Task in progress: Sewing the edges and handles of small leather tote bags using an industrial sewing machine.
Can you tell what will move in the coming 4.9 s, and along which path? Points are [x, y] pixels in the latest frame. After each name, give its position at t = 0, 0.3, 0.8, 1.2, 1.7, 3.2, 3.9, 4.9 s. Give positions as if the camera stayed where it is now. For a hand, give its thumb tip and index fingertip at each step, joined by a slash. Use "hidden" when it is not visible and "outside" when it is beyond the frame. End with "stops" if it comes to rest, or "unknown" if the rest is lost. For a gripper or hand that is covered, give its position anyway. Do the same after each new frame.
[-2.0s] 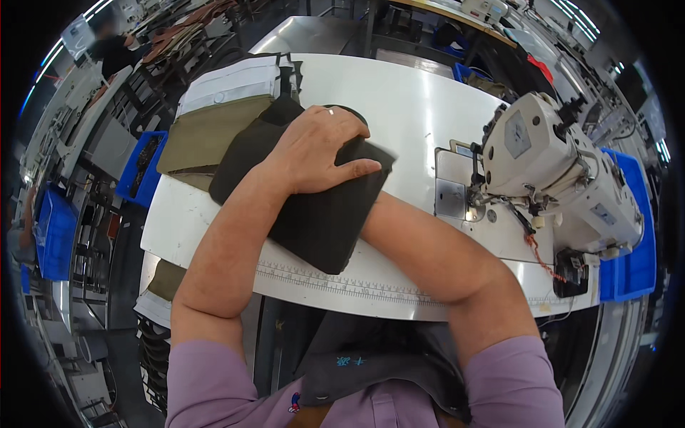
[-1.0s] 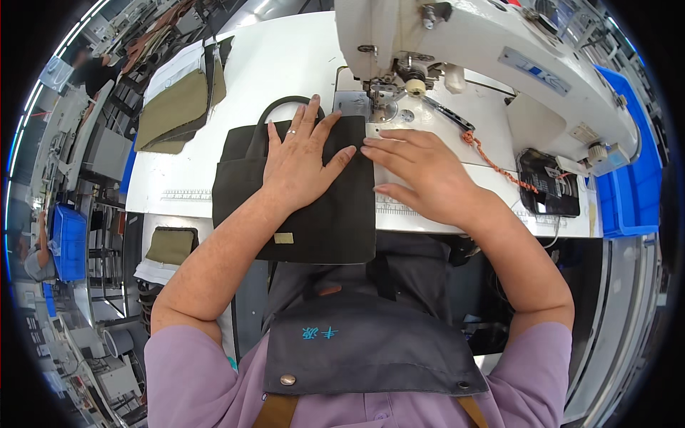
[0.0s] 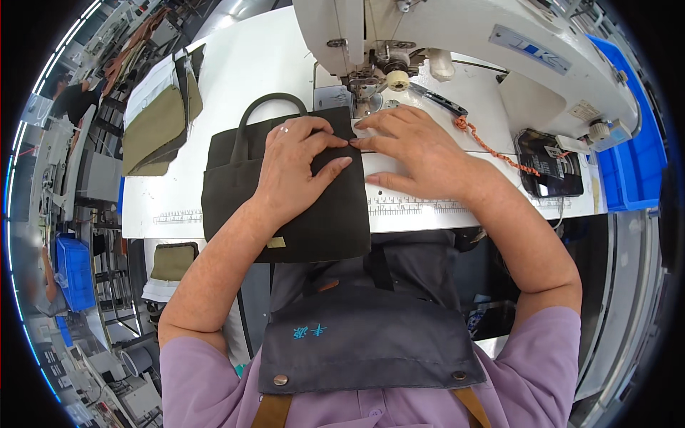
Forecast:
dark olive tote bag panel with handle: [287, 184] [287, 184] [289, 181] [289, 182] [289, 182] [291, 148] stops
left hand: [342, 161]/[341, 144] [348, 156]/[337, 149] [344, 157]/[336, 152] [344, 153]/[333, 154] [342, 153]/[332, 153] [354, 126]/[350, 104] stops
right hand: [374, 175]/[362, 143] [378, 155]/[366, 142] [376, 156]/[363, 143] [374, 153]/[364, 144] [378, 159]/[369, 152] [376, 138]/[369, 109] [375, 137]/[368, 109] [382, 125]/[369, 110]

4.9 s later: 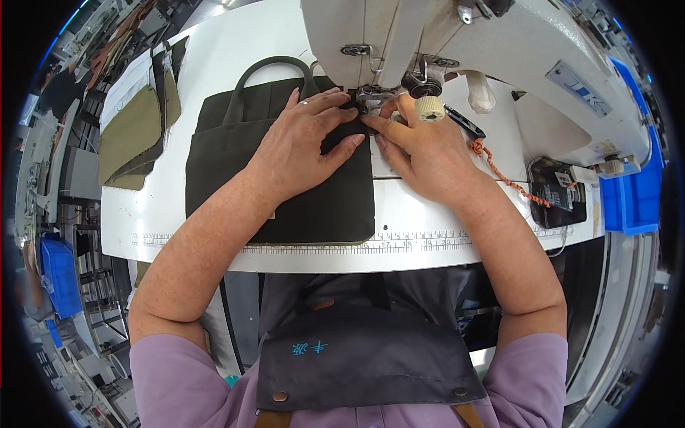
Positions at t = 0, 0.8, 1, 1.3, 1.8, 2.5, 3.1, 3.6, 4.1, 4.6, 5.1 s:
dark olive tote bag panel with handle: [280, 159] [279, 159] [279, 158] [278, 157] [279, 154] [279, 150] [276, 143] stops
right hand: [387, 142]/[373, 123] [388, 134]/[382, 122] [425, 88]/[413, 95] [443, 71]/[423, 86] [434, 78]/[415, 87] [381, 141]/[377, 123] [383, 141]/[372, 124] [395, 132]/[381, 117] [393, 133]/[380, 120] [385, 151]/[375, 136] [375, 163]/[367, 138]

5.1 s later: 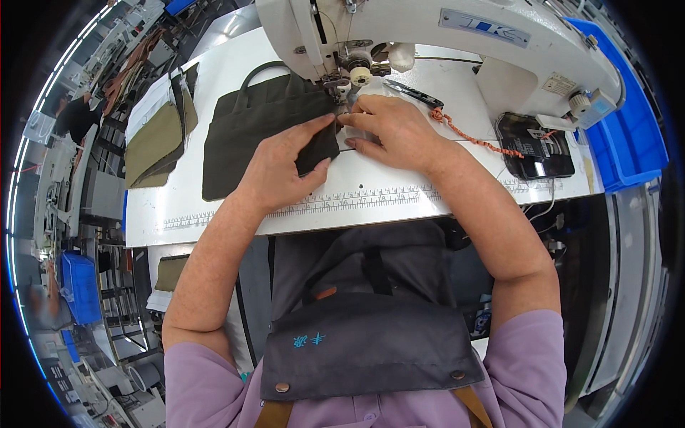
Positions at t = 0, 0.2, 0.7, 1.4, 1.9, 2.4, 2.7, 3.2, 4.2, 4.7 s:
left hand: [325, 166]/[329, 117] [331, 166]/[330, 113] [320, 141]/[330, 114] [307, 132]/[322, 111] [317, 147]/[329, 116] [316, 144]/[332, 111] [319, 151]/[330, 118] [327, 157]/[337, 127] [322, 122]/[328, 111] [324, 150]/[329, 135]
right hand: [354, 143]/[346, 124] [349, 146]/[343, 125] [346, 147]/[343, 124] [346, 150]/[348, 128] [346, 151]/[352, 127] [349, 144]/[363, 136] [351, 149]/[356, 140] [360, 137]/[363, 130] [356, 134]/[348, 114] [358, 161]/[345, 145]

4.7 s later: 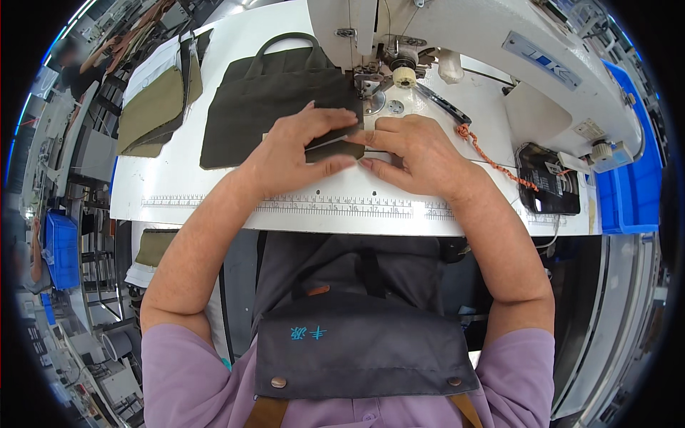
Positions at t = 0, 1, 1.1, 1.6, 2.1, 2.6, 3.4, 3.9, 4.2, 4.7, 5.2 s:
dark olive tote bag panel with handle: [283, 105] [287, 103] [287, 103] [286, 102] [286, 101] [283, 101] [283, 83] [284, 75] [282, 79] [272, 109] [275, 158]
left hand: [339, 145]/[346, 129] [334, 162]/[349, 155] [337, 164]/[350, 156] [339, 157]/[342, 149] [343, 149]/[343, 132] [331, 158]/[345, 148] [324, 125]/[355, 123] [325, 104]/[352, 106] [322, 104]/[352, 106] [335, 129]/[356, 106] [341, 145]/[359, 123]
right hand: [373, 163]/[361, 144] [387, 158]/[380, 150] [382, 157]/[375, 143] [371, 160]/[367, 140] [366, 148]/[367, 140] [373, 161]/[368, 152] [376, 133]/[369, 116] [375, 129]/[371, 106] stops

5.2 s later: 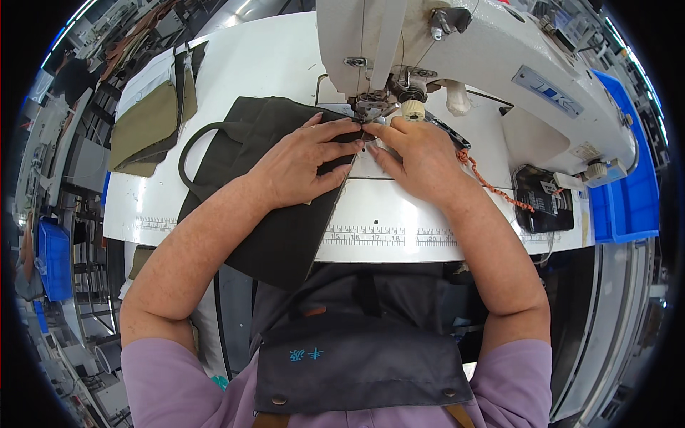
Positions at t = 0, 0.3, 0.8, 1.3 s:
dark olive tote bag panel with handle: [273, 182] [273, 182] [280, 191] [287, 199]
left hand: [340, 170]/[359, 147] [341, 166]/[359, 140] [352, 165]/[363, 137] [359, 165]/[360, 134]

